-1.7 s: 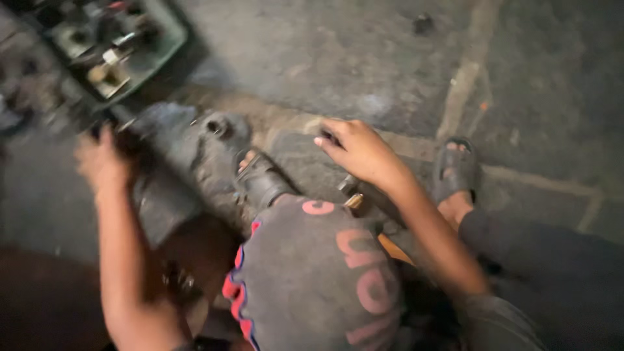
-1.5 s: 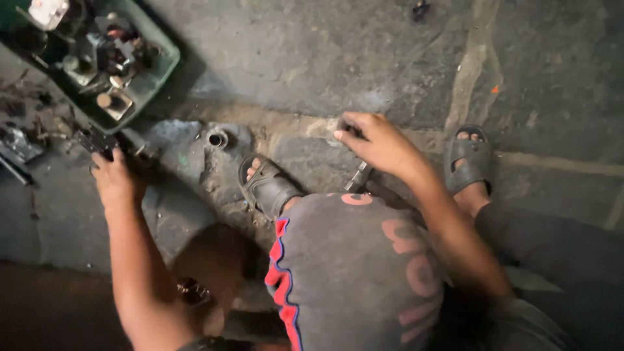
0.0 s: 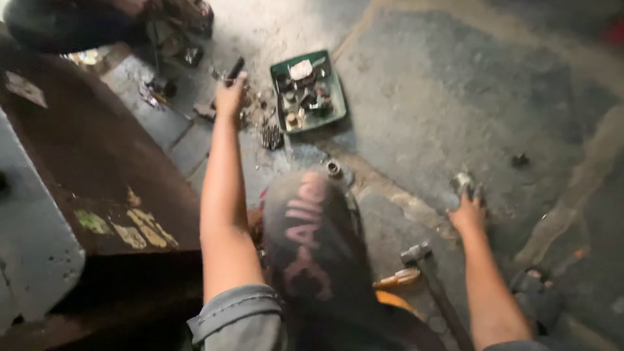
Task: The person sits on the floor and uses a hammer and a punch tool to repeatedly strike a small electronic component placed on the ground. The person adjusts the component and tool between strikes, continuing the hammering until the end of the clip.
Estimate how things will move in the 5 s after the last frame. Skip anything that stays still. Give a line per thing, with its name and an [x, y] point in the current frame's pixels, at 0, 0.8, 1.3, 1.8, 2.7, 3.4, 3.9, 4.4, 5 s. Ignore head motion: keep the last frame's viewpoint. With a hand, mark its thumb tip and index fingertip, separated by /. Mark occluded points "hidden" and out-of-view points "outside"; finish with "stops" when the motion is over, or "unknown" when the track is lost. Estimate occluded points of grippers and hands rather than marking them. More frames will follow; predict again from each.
cylindrical metal starter solenoid: [464, 183] [465, 182] [466, 185] [469, 184] [471, 184] [471, 184] [468, 184] [422, 186] [516, 165]
left hand: [248, 62]/[242, 73] [149, 54]/[191, 65] [143, 74]/[188, 76] [157, 84]/[203, 79] [161, 80]/[215, 76] [195, 64]/[212, 72] [199, 58]/[206, 68] [396, 115]/[401, 88] [491, 202]/[507, 149]
right hand: [442, 205]/[466, 171] [451, 192]/[467, 181] [449, 192]/[467, 182] [453, 200]/[469, 185] [446, 214]/[465, 183] [446, 207]/[471, 180] [450, 187]/[481, 173] [430, 175]/[422, 174] [521, 192]/[517, 131]

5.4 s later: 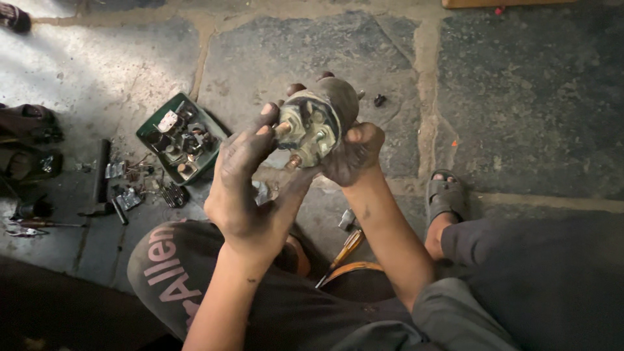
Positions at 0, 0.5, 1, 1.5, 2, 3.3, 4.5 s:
cylindrical metal starter solenoid: [317, 119] [315, 129] [308, 116] [244, 124] [256, 128] [254, 173] [256, 171]
left hand: [310, 164]/[265, 132] [301, 172]/[256, 136] [301, 161]/[255, 115] [203, 108]/[236, 80] [211, 105]/[248, 81] [247, 230]/[250, 223] [196, 151]/[218, 146]
right hand: [353, 136]/[320, 85] [354, 146]/[333, 79] [368, 134]/[356, 70] [278, 167]/[308, 120] [295, 171]/[288, 85] [274, 192]/[264, 165] [304, 162]/[304, 153]

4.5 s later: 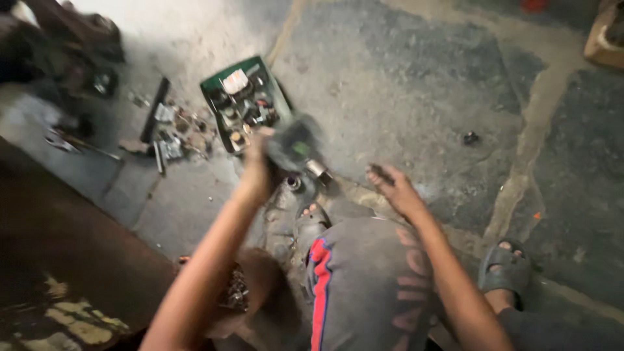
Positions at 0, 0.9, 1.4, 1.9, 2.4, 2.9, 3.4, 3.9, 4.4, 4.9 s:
steel-headed hammer with dark handle: hidden hidden hidden hidden [399, 255] [400, 255] [480, 231] [572, 340] outside outside
amber-handled screwdriver: [385, 308] [385, 308] [385, 308] [385, 308] [385, 308] [396, 274] [405, 243] [399, 235] [430, 184] [540, 197]
small dark electronic module with green sticker: [294, 144] [392, 195] [429, 215] [430, 217] [430, 217] [430, 217] [430, 217] [435, 209] [442, 200] [442, 200]
left hand: [266, 132]/[288, 133] [317, 182]/[318, 161] outside outside [383, 213]/[381, 194] [380, 288]/[381, 271] [420, 216]/[406, 201] [430, 218]/[430, 184] [428, 144]/[418, 145] [489, 154]/[481, 118]
right hand: [369, 178]/[369, 166] [433, 210]/[450, 209] [417, 215]/[446, 198] [386, 258]/[402, 236] [388, 252]/[411, 238] [391, 241]/[406, 228] [481, 196]/[468, 200] outside outside outside

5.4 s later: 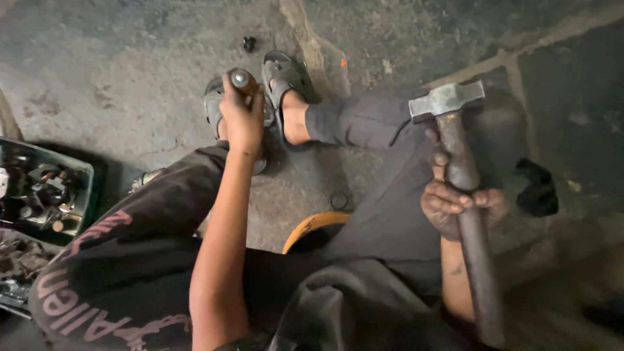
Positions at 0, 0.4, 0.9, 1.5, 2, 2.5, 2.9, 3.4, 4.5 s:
steel-headed hammer with dark handle: [462, 171] [462, 171] [452, 166] [445, 169] [446, 166] [447, 136] [351, 141] [384, 114] [365, 66]
amber-handled screwdriver: [246, 86] [229, 86] [223, 87] [235, 89] [236, 99] [251, 100] [244, 100] [248, 96] [268, 98]
left hand: [260, 87]/[231, 70] [244, 80]/[218, 79] [239, 84]/[190, 75] [253, 86]/[218, 74] [255, 93]/[213, 81] [268, 96]/[252, 91] [265, 99]/[260, 101] [270, 94]/[256, 86] [278, 99]/[267, 89]
right hand: [482, 200]/[437, 140] [470, 194]/[443, 143] [453, 181]/[436, 155] [447, 181]/[427, 148] [450, 180]/[425, 144] [452, 169]/[424, 110] [331, 154]/[339, 133] [357, 144]/[371, 138] [324, 105]/[344, 85]

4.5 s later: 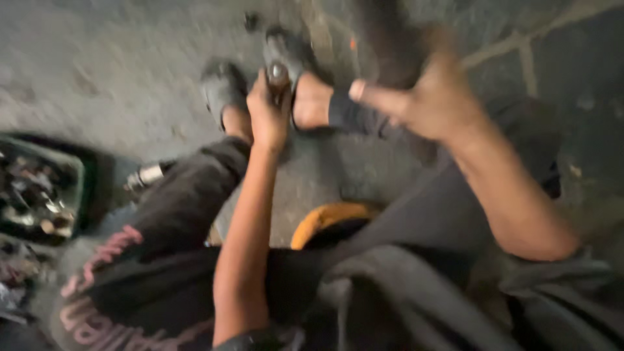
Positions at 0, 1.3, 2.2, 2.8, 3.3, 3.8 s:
steel-headed hammer with dark handle: [395, 54] [437, 93] [483, 98] [462, 98] [463, 103] [456, 103]
amber-handled screwdriver: [279, 86] [233, 89] [229, 100] [239, 140] [240, 108] [243, 107]
small dark electronic module with green sticker: hidden hidden [251, 106] [258, 113] [265, 111] [260, 118]
left hand: [285, 85]/[273, 73] [252, 93]/[229, 85] [248, 103]/[229, 93] [248, 104]/[236, 118] [248, 94]/[226, 81] [267, 100]/[237, 105]
right hand: [348, 97]/[369, 74] [398, 128]/[416, 131] [438, 110]/[457, 120] [420, 123]/[438, 129] [421, 125]/[440, 136] [414, 129]/[430, 134]

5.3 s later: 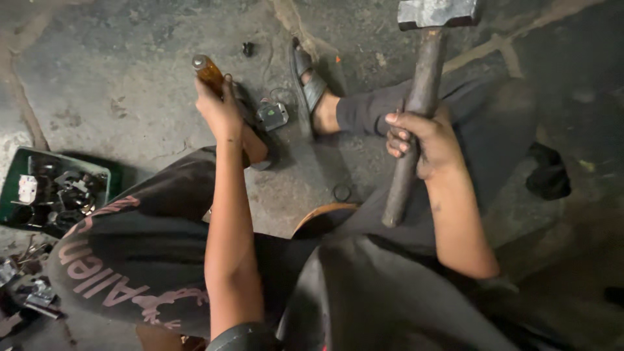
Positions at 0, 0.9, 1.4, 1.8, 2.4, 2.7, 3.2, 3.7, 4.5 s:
steel-headed hammer with dark handle: [423, 88] [480, 81] [497, 109] [487, 131] [431, 124] [416, 123] [430, 110] [416, 117] [410, 118]
amber-handled screwdriver: [216, 82] [219, 118] [327, 175] [126, 175] [166, 149] [186, 159] [187, 147] [181, 146] [281, 147]
left hand: [226, 76]/[208, 74] [243, 114]/[210, 118] [334, 182]/[302, 148] [137, 166]/[129, 158] [188, 145]/[170, 135] [179, 154]/[163, 144] [189, 144]/[172, 133] [185, 143]/[167, 134] [288, 121]/[276, 134]
right hand: [391, 117]/[403, 115] [440, 96]/[450, 95] [462, 134]/[463, 132] [452, 160]/[457, 152] [420, 106]/[417, 114] [401, 112]/[410, 123] [413, 104]/[419, 117] [403, 113]/[411, 123] [397, 160]/[398, 153]

